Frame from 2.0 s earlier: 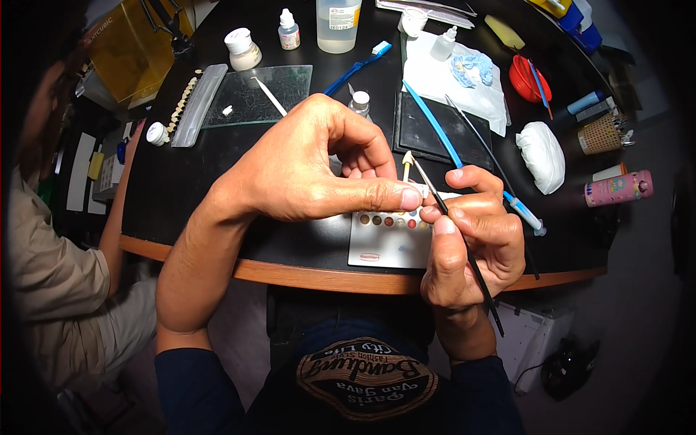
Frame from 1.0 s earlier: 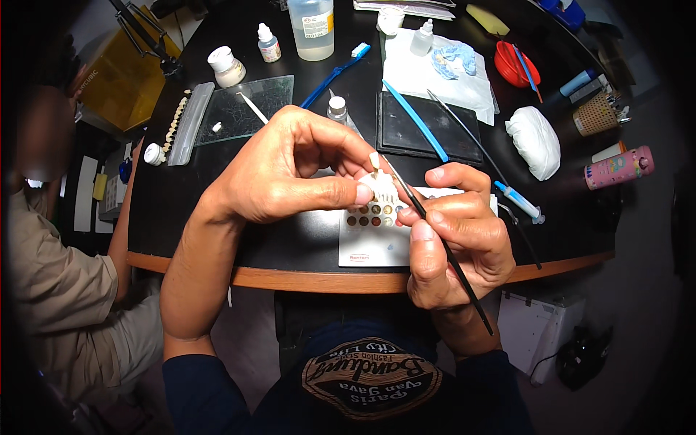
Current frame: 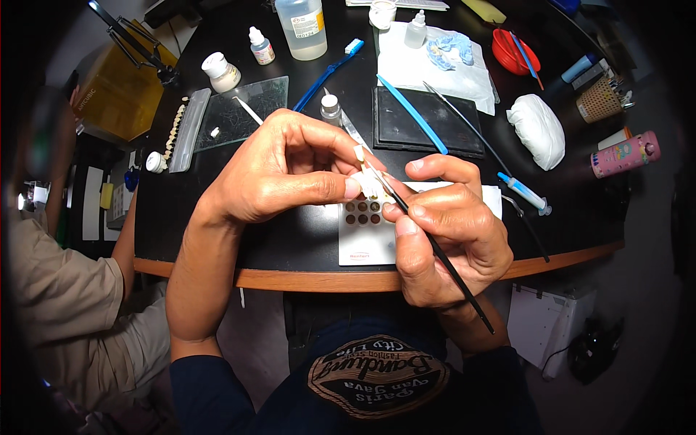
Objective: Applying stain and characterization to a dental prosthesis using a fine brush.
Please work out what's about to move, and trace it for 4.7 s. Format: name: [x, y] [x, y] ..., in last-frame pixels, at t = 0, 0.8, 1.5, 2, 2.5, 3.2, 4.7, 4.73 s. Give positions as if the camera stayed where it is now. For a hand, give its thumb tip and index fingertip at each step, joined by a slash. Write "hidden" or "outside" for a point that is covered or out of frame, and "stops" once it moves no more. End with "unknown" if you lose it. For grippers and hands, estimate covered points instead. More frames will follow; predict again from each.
fine black brush: [430, 238] [435, 242] [432, 236] [431, 237] [428, 239] [429, 245] [424, 266] [424, 265]
left hand: [349, 190]/[373, 171] [353, 194]/[375, 166] [356, 194]/[375, 164] [355, 195]/[374, 165] [352, 192]/[371, 166] [361, 193]/[379, 158] [360, 200]/[377, 160] [360, 200]/[377, 161]
right hand: [397, 214]/[410, 209] [410, 218]/[417, 211] [403, 212]/[415, 207] [402, 210]/[412, 206] [395, 212]/[408, 208] [398, 215]/[412, 211] [399, 236]/[404, 233] [400, 236]/[405, 233]

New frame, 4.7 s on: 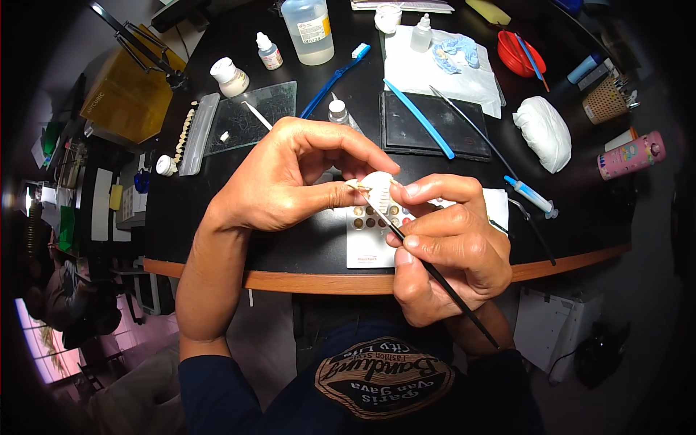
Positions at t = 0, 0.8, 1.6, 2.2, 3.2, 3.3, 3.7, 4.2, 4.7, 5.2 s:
white holder with tooth crown on a peg: [376, 189] [378, 195] [392, 173] [394, 177] [387, 162] [384, 163] [385, 166] stops
fine black brush: [430, 269] [469, 247] [458, 198] [461, 205] [551, 99] [515, 76] [477, 71] [490, 75] [485, 75] [482, 80]
left hand: [368, 204]/[385, 165] [371, 207]/[384, 173] [406, 202]/[369, 164] [412, 205]/[373, 165] [405, 190]/[367, 154] [403, 190]/[366, 154] [406, 192]/[372, 157] [408, 191]/[369, 156] [405, 190]/[367, 157] [404, 189]/[361, 160]
right hand: [407, 240]/[411, 237] [448, 229]/[456, 210] [419, 179]/[429, 153] [419, 178]/[430, 151] [528, 86]/[506, 79] [512, 61]/[488, 73] [466, 61]/[443, 79] [476, 70]/[449, 82] [470, 67]/[446, 89] [453, 69]/[445, 90]

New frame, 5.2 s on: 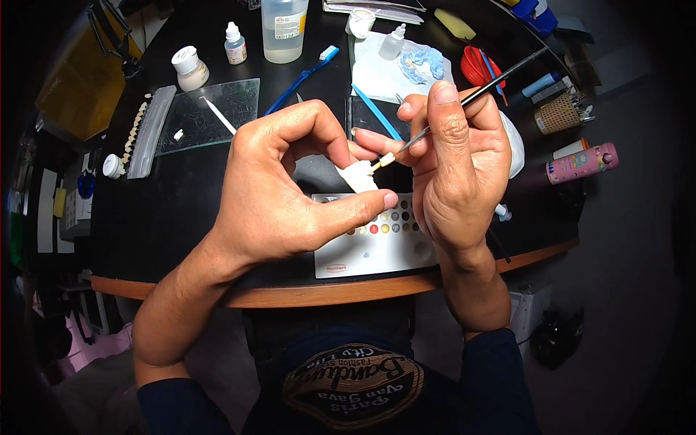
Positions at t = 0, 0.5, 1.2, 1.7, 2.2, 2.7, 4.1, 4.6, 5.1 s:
fine black brush: [472, 99] [466, 98] [468, 98] [467, 105] [502, 236] [494, 240] [477, 131] stops
left hand: [381, 197]/[340, 166] [382, 194]/[341, 169] [377, 193]/[337, 169] [377, 200]/[343, 169] [367, 186]/[341, 160] [365, 184]/[340, 160] [383, 205]/[350, 169] stops
right hand: [447, 86]/[433, 103] [443, 86]/[424, 99] [444, 84]/[428, 99] [459, 87]/[436, 104] [459, 230]/[462, 230] [441, 236]/[445, 239] [463, 105]/[452, 120] [468, 102]/[438, 118] [457, 106]/[442, 122]

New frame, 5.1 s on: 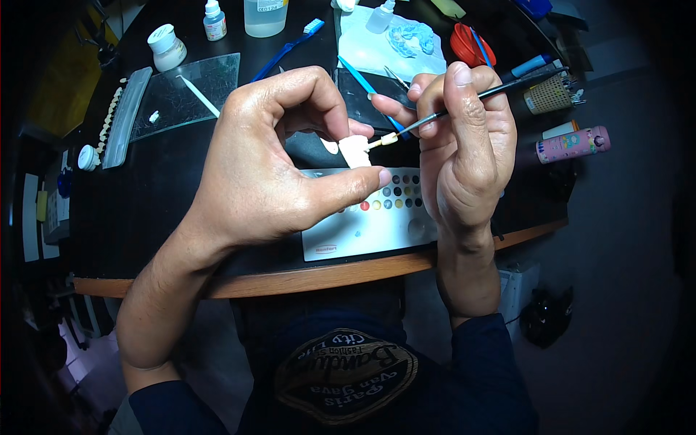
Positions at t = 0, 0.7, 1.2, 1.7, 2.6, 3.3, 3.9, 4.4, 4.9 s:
white holder with tooth crown on a peg: [357, 150] [360, 151] [360, 151] [360, 152] [365, 155] [327, 109] [270, 56] [283, 63] [286, 62]
fine black brush: [478, 97] [484, 97] [481, 98] [482, 97] [490, 96] [537, 131] [489, 174] [457, 146] [465, 146]
black rectangular palette lid: [381, 96] [381, 96] [381, 96] [381, 96] [381, 96] [381, 96] [381, 96] [397, 108] [398, 116]
long light-blue tool: [371, 91] [371, 91] [371, 91] [371, 91] [371, 91] [371, 91] [371, 91] [376, 99] [384, 104]
fine gray-blue brush: [401, 81] [401, 81] [401, 81] [401, 81] [401, 81] [401, 81] [401, 81] [432, 113] [435, 122]
right hand: [462, 74]/[444, 91] [466, 72]/[450, 91] [465, 71]/[448, 94] [471, 73]/[446, 94] [476, 71]/[448, 95] [523, 102]/[515, 108] [439, 153]/[448, 117] [422, 143]/[437, 100] [430, 154]/[426, 93]

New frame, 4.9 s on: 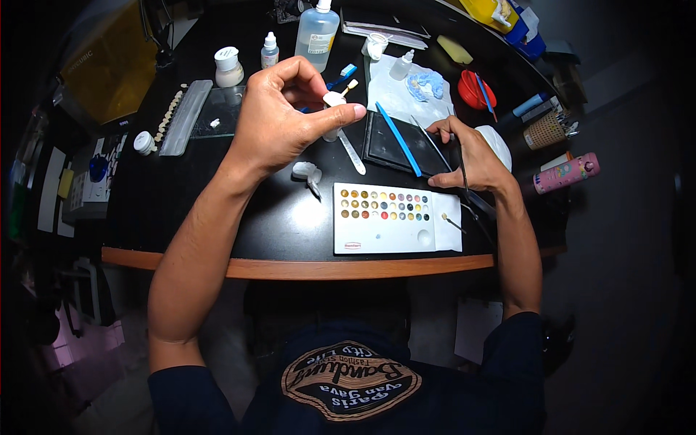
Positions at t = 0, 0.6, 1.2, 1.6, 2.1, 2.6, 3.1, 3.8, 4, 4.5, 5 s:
white holder with tooth crown on a peg: [335, 99] [337, 102] [343, 108] [342, 107] [352, 123] [353, 125] [350, 117] [345, 105] [348, 113] [354, 120] [350, 113]
fine black brush: [463, 172] [461, 201] [454, 218] [443, 215] [430, 229] [410, 221] [390, 212] stops
black rectangular palette lid: [411, 148] [398, 198] [382, 221] stops
long light-blue tool: [400, 138] [387, 189] [371, 214] stops
fine gray-blue brush: [438, 151] [436, 190] [419, 205] [413, 205] [395, 221] [386, 293] [386, 293] [401, 337] [420, 260] [402, 214] [400, 217]
left hand: [352, 111]/[324, 96] [351, 113]/[327, 100] [357, 122]/[332, 107] [364, 121]/[328, 107] [372, 136]/[340, 118] [369, 139]/[341, 120] [369, 119]/[348, 106] [344, 115]/[332, 100] [355, 125]/[337, 109] [370, 135]/[347, 112] [364, 125]/[354, 102]
right hand: [436, 180]/[434, 130] [430, 232]/[441, 178] [419, 252]/[434, 202] [424, 211]/[429, 201] [408, 215]/[413, 208] [432, 202]/[421, 189] [433, 307]/[446, 282] [425, 320]/[416, 311] [441, 242]/[438, 230] [416, 208]/[407, 189] [452, 212]/[453, 206]

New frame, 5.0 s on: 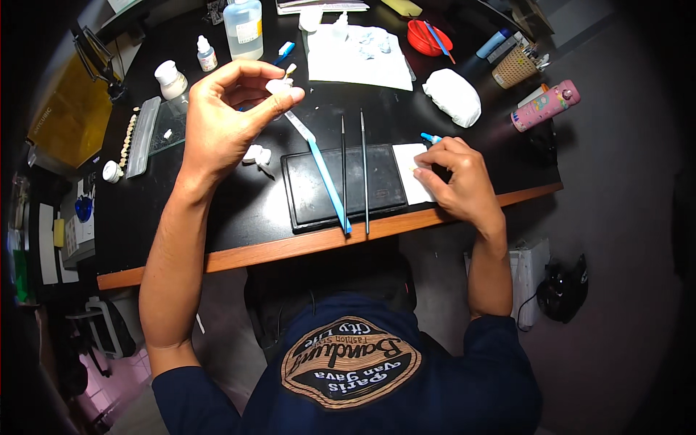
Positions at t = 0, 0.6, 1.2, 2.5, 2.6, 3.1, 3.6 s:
white holder with tooth crown on a peg: [281, 86] [364, 251] [414, 273] stops
tooth shade tab with dark stem: hidden [460, 220] [439, 287] [428, 288] [428, 288] [432, 290] [433, 286]
left hand: [296, 94]/[284, 75] [371, 267]/[359, 234] [420, 280]/[416, 268] stops
right hand: [423, 164]/[423, 156] [459, 215]/[464, 208] [436, 284]/[435, 282] [423, 284]/[428, 284] [423, 284]/[428, 283] [426, 285]/[428, 284] [429, 283]/[430, 280]

